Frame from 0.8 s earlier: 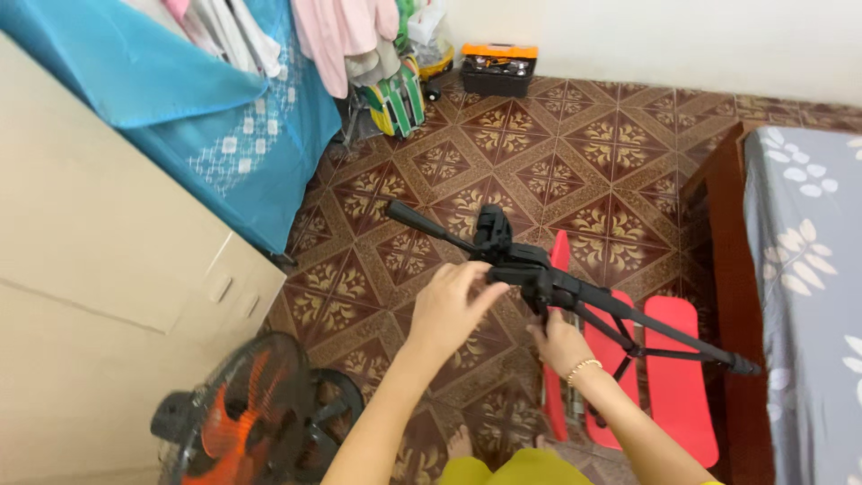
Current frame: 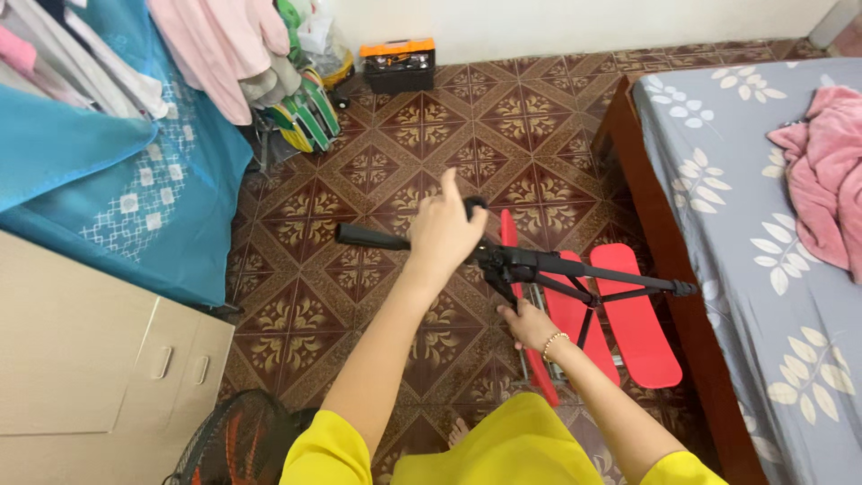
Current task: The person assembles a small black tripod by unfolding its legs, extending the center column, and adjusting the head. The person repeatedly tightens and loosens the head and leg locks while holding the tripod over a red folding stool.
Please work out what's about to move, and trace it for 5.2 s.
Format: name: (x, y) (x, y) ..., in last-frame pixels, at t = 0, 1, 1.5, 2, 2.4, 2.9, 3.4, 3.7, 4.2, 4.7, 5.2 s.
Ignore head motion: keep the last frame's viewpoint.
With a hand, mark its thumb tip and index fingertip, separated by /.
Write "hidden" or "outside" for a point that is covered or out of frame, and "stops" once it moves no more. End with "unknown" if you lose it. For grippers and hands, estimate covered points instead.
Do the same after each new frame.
small black tripod: (528, 265) (495, 261) (496, 259) (510, 259) (509, 257) (516, 258) (519, 265) stops
left hand: (479, 210)/(453, 175) (457, 219)/(454, 213) (457, 224)/(455, 216) (462, 226)/(460, 219) (470, 227)/(470, 221) (487, 226)/(481, 214) (411, 221)/(397, 239) (388, 234)/(379, 254) (379, 271)/(387, 284) (407, 270)/(406, 268) (487, 248)/(443, 200)
right hand: (500, 309)/(515, 321) (456, 307)/(466, 327) (448, 315)/(458, 313) (479, 294)/(493, 313) (468, 291)/(479, 288) (498, 298)/(514, 283) (515, 303)/(527, 292) (505, 300)/(515, 285) (486, 283)/(499, 240) (429, 263)/(441, 210) (528, 257)/(525, 249)

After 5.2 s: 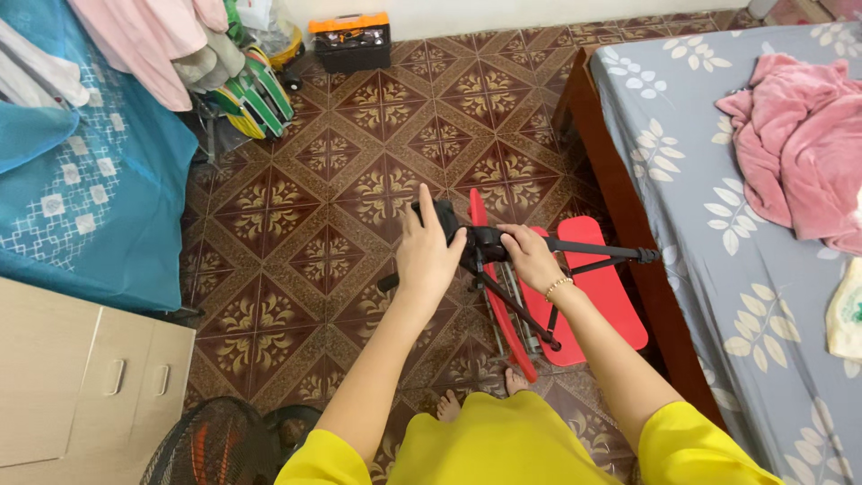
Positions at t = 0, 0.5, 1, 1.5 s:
left hand: (465, 228)/(418, 180) (446, 227)/(407, 195) (427, 231)/(401, 204) (464, 262)/(455, 217)

